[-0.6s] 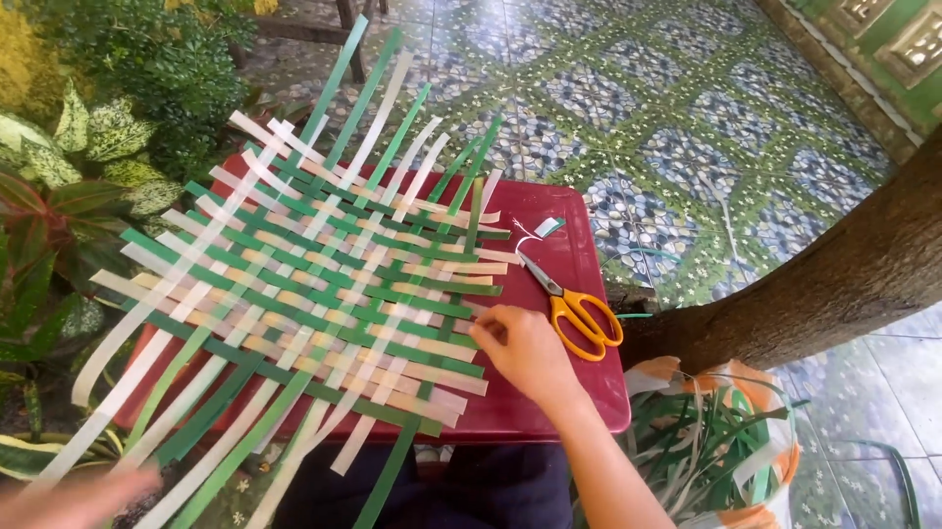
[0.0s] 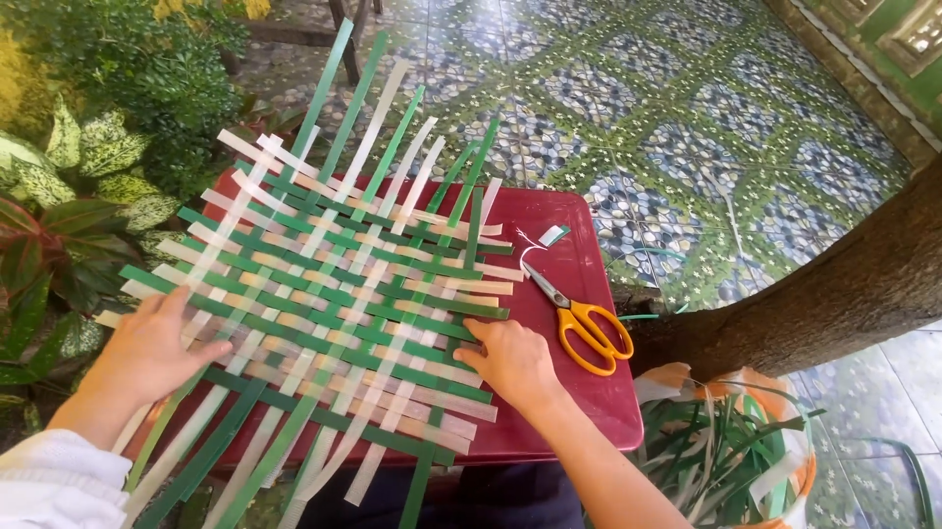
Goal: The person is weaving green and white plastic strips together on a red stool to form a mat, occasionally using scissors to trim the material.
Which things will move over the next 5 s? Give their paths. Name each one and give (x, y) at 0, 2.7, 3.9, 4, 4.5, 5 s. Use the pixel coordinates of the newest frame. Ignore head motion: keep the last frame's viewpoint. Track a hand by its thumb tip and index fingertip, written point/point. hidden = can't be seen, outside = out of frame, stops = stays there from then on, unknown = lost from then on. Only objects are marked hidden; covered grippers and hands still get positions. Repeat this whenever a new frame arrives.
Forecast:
woven green and white strip mat: (327, 294) (315, 299) (295, 274) (297, 270) (298, 263) (304, 269)
left hand: (230, 346)/(187, 282) (216, 403)/(159, 368) (214, 424)/(224, 395) (250, 401)/(262, 363) (344, 409)/(360, 320) (348, 395)/(373, 331)
right hand: (456, 351)/(468, 323) (499, 470)/(429, 522) (496, 315)/(493, 287) (503, 302)/(496, 285) (505, 433)/(487, 444) (401, 476)/(390, 492)

